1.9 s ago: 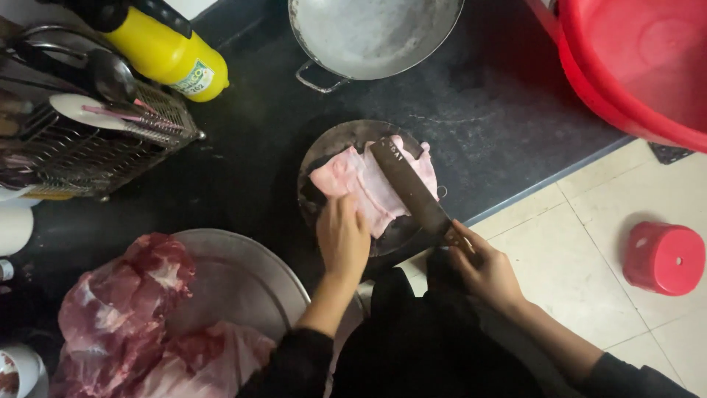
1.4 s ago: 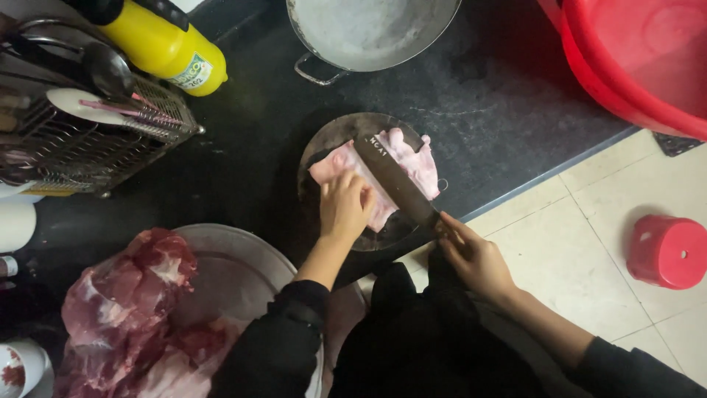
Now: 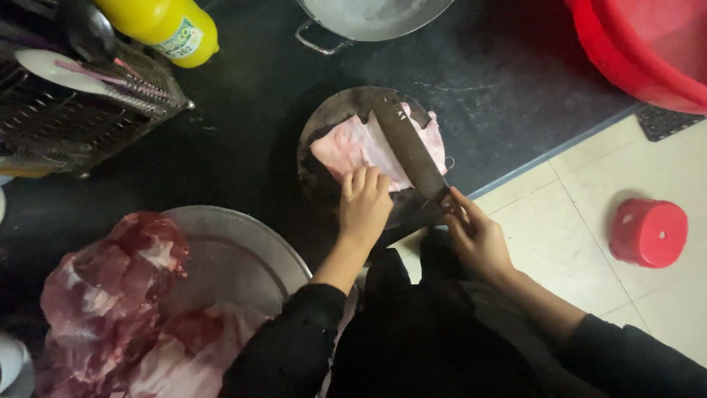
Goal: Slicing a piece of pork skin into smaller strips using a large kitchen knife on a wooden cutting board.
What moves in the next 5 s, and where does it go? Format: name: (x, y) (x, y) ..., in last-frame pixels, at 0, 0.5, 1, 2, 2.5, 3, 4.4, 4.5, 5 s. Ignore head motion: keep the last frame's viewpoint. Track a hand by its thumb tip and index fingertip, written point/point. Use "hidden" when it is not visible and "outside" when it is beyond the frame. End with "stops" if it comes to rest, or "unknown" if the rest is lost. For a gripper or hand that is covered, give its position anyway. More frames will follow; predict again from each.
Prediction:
large kitchen knife: (420, 166) (438, 189) (406, 181) (530, 257) (535, 142) (523, 226) (390, 170) (396, 183) (435, 238)
left hand: (386, 190)/(385, 184) (390, 202)/(389, 201) (396, 214)/(395, 205) (385, 216)/(400, 209) (371, 175)/(361, 151) (372, 169)/(368, 139) (363, 177)/(350, 148) (362, 177)/(349, 149) (357, 187)/(344, 157)
right hand: (445, 220)/(449, 186) (459, 246)/(466, 213) (434, 226)/(433, 197) (550, 309)/(544, 287) (526, 179)/(536, 165) (523, 288)/(544, 251) (417, 213)/(416, 183) (427, 228)/(426, 198) (477, 282)/(470, 257)

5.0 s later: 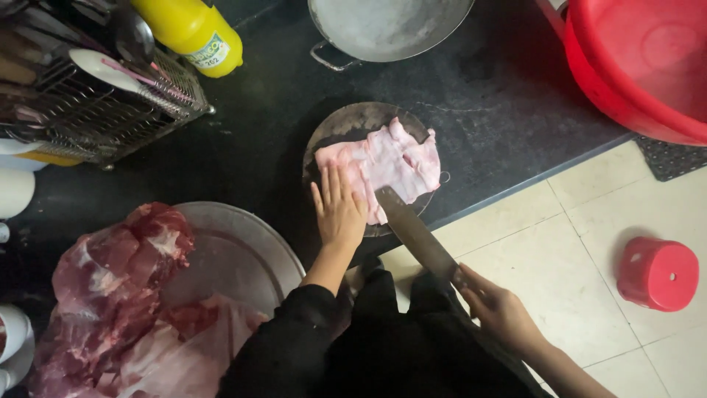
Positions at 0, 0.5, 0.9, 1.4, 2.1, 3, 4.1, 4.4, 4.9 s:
large kitchen knife: (425, 245) (462, 225) (400, 198) (393, 197) (393, 217) (465, 262) (381, 197) (366, 178) (385, 210)
left hand: (355, 193)/(344, 164) (373, 188)/(372, 180) (352, 176)/(340, 153) (360, 188)/(349, 159) (363, 188)/(350, 161) (369, 205)/(369, 198) (344, 184)/(333, 156) stops
right hand: (463, 289)/(459, 266) (494, 282)/(496, 255) (431, 249)/(433, 220) (423, 245)/(423, 215) (414, 264)/(415, 234) (496, 321)/(502, 292) (408, 248)/(409, 220) (388, 222)/(390, 196) (409, 256)/(408, 224)

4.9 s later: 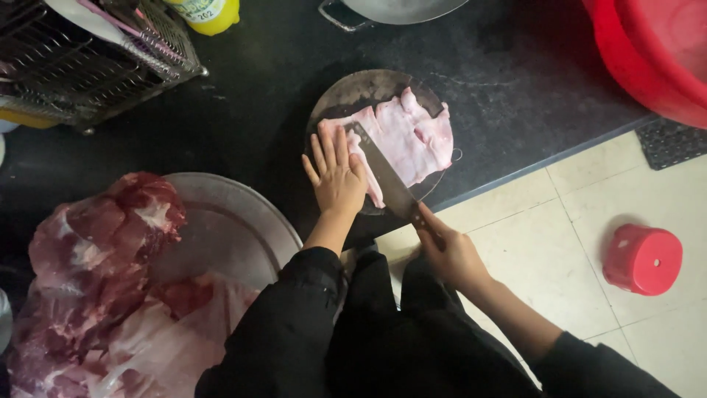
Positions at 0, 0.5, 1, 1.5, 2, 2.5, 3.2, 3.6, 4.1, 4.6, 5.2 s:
large kitchen knife: (393, 186) (438, 242) (410, 182) (381, 178) (357, 148) (372, 173) (377, 180) (409, 226) (371, 177) (360, 156) (545, 193)
left hand: (353, 158)/(339, 129) (326, 180)/(313, 147) (339, 144)/(332, 124) (335, 140)/(326, 139) (330, 145)/(326, 144) (320, 157)/(315, 155) (359, 197)/(365, 193) (341, 208)/(354, 204) (322, 145)/(317, 141) (316, 147)/(314, 145) (380, 134)/(366, 126)
right hand: (417, 235)/(417, 201) (481, 301)/(479, 267) (443, 251)/(448, 215) (411, 230)/(411, 197) (387, 197)/(384, 166) (412, 225)/(408, 191) (412, 232)/(409, 199) (451, 284)/(448, 251) (406, 231)/(404, 196) (393, 211)/(392, 177) (554, 268)/(567, 238)

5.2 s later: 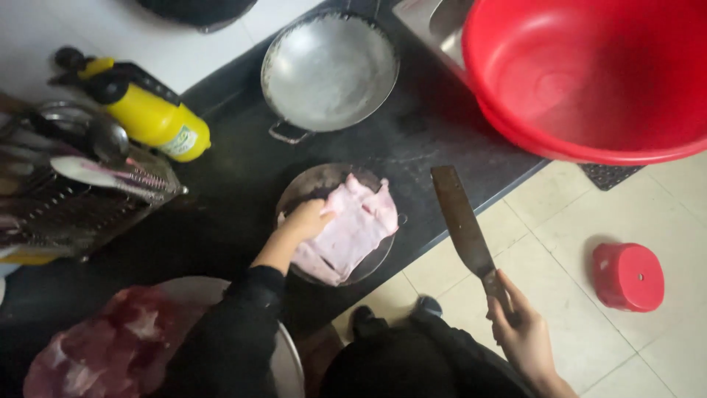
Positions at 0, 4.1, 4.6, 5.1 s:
large kitchen knife: (470, 238) hidden hidden (413, 181)
thin pale pork skin piece: (348, 227) (324, 78) stops
thick pink slab of fatty pork skin: hidden outside outside (127, 307)
left hand: (335, 214)/(325, 209) outside outside (91, 318)/(107, 314)

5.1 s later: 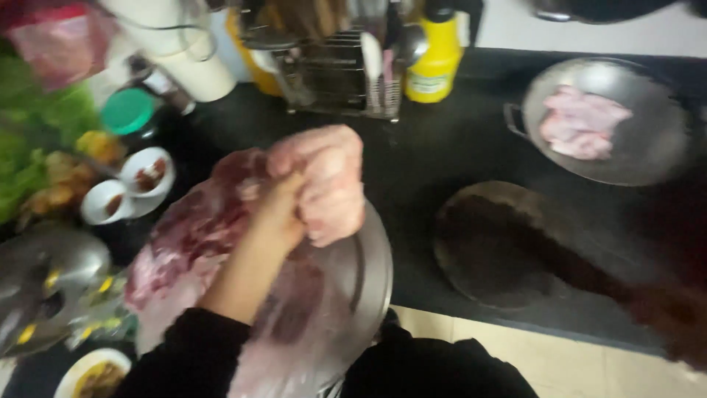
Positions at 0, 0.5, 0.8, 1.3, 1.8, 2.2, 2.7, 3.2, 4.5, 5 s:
large kitchen knife: (591, 276) (687, 355) (626, 352) (641, 393) (595, 392) (619, 359) (635, 365) outside (593, 281) (589, 244)
thick pink slab of fatty pork skin: (326, 180) (511, 249) (501, 251) (496, 252) (508, 254) (485, 244) (523, 252) (511, 249) stops
left hand: (303, 168)/(311, 173) (499, 286)/(482, 265) (440, 254)/(439, 237) (458, 241)/(439, 218) (465, 252)/(450, 247) (433, 228)/(420, 221) (570, 275)/(577, 263) (547, 248)/(558, 220) stops
right hand: (665, 317)/(655, 315) outside outside outside outside outside outside outside (610, 329)/(601, 315) (605, 283)/(592, 268)

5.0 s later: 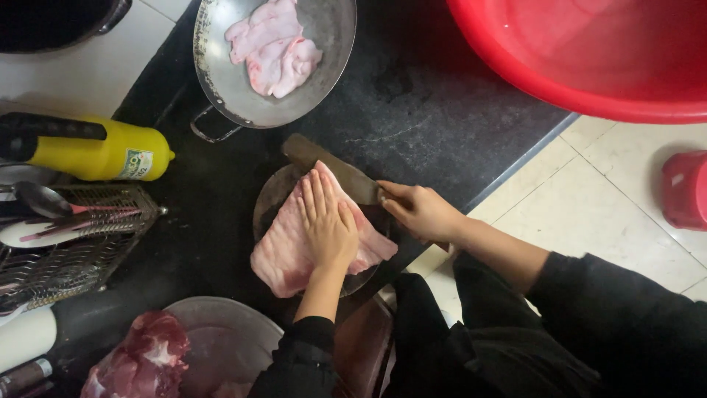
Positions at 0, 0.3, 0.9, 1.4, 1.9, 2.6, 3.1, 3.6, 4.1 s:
large kitchen knife: (348, 178) (349, 180) (352, 191) (361, 203) (378, 221) (402, 254) (424, 293) (463, 318) (488, 286)
thick pink slab of fatty pork skin: (316, 232) (316, 234) (314, 237) (314, 242) (313, 240) (313, 240) (317, 244) (314, 248) (311, 247)
left hand: (341, 204)/(324, 176) (343, 204)/(324, 175) (367, 234)/(356, 205) (366, 229)/(342, 205) (365, 232)/(344, 207) (366, 236)/(346, 208) (369, 238)/(347, 210) (359, 245)/(368, 231) (362, 221)/(367, 224)
right hand: (385, 202)/(377, 186) (389, 207)/(381, 191) (386, 213)/(380, 196) (398, 227)/(392, 208) (418, 251)/(413, 230) (440, 291)/(433, 260) (464, 340)/(457, 308) (517, 378)/(508, 341) (535, 350)/(531, 314)

